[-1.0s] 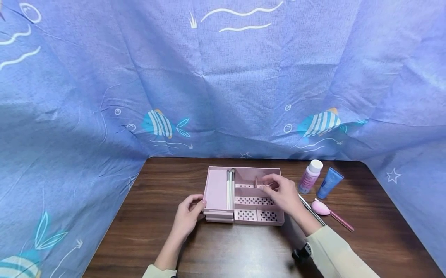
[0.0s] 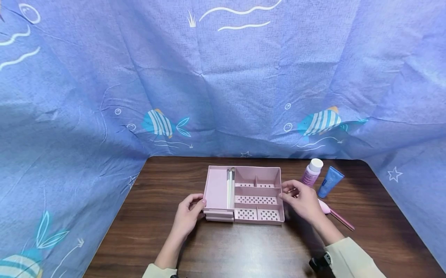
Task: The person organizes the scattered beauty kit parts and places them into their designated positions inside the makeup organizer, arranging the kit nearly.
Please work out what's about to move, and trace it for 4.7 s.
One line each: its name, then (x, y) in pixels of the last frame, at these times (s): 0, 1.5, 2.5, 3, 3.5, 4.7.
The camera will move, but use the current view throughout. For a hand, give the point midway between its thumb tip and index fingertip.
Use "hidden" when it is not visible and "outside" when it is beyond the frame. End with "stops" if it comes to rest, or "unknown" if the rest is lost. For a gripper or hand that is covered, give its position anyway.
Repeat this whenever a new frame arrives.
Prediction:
yellow-handled makeup brush: hidden (292, 202) (292, 204) (298, 218) (299, 218) (295, 203)
right hand: (282, 192) (290, 202) (291, 205) (292, 207) (292, 206) (291, 188)

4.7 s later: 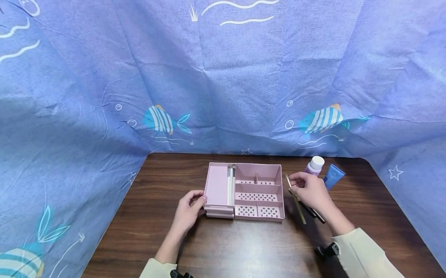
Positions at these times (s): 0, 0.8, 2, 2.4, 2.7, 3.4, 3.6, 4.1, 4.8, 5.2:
yellow-handled makeup brush: (296, 201) (270, 193) (232, 181) (227, 179) (225, 180) (225, 186) (225, 187) (227, 192) (227, 186) (227, 186)
right hand: (292, 185) (269, 177) (233, 167) (229, 166) (227, 167) (223, 173) (224, 174) (225, 175) (223, 179) (226, 180)

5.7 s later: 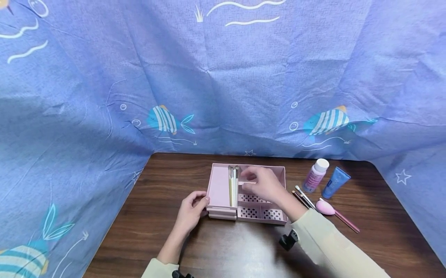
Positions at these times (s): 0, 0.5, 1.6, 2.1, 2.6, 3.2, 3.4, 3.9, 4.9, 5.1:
black makeup brush: (304, 203) (304, 203) (304, 203) (304, 203) (301, 200) (297, 205) (296, 207) (296, 207) (302, 202) (300, 200)
right hand: (242, 182) (262, 182) (288, 191) (295, 197) (298, 201) (294, 206) (294, 208) (295, 208) (297, 193) (298, 189)

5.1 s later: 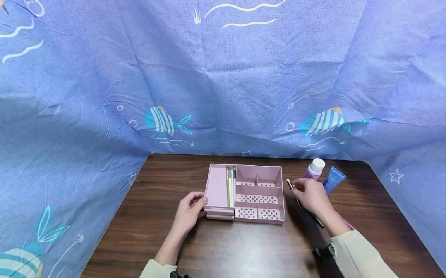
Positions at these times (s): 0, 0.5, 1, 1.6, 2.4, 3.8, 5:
black makeup brush: (297, 199) (287, 190) (270, 185) (245, 184) (227, 185) (223, 187) (223, 187)
right hand: (295, 188) (287, 180) (270, 175) (245, 174) (228, 176) (226, 181) (248, 190)

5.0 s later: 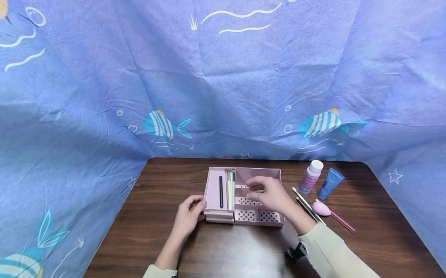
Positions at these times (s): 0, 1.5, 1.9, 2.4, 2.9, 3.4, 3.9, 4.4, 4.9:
black makeup brush: (309, 212) (309, 212) (292, 201) (289, 205) (288, 209) (285, 207) (289, 210) (289, 210) (289, 206)
right hand: (246, 192) (293, 198) (296, 200) (293, 204) (294, 210) (293, 211) (294, 208) (294, 200) (293, 197)

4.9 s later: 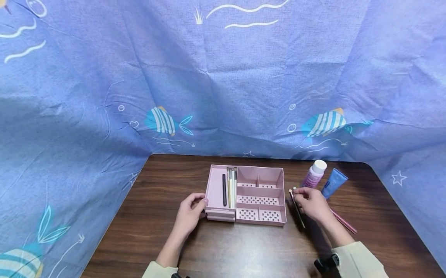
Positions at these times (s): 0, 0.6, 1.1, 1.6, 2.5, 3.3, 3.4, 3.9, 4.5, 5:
black makeup brush: (297, 208) (291, 194) (278, 187) (259, 182) (232, 183) (227, 188) stops
right hand: (296, 197) (290, 181) (277, 174) (257, 168) (233, 170) (225, 177) (225, 177) (225, 178) (225, 180) (233, 183)

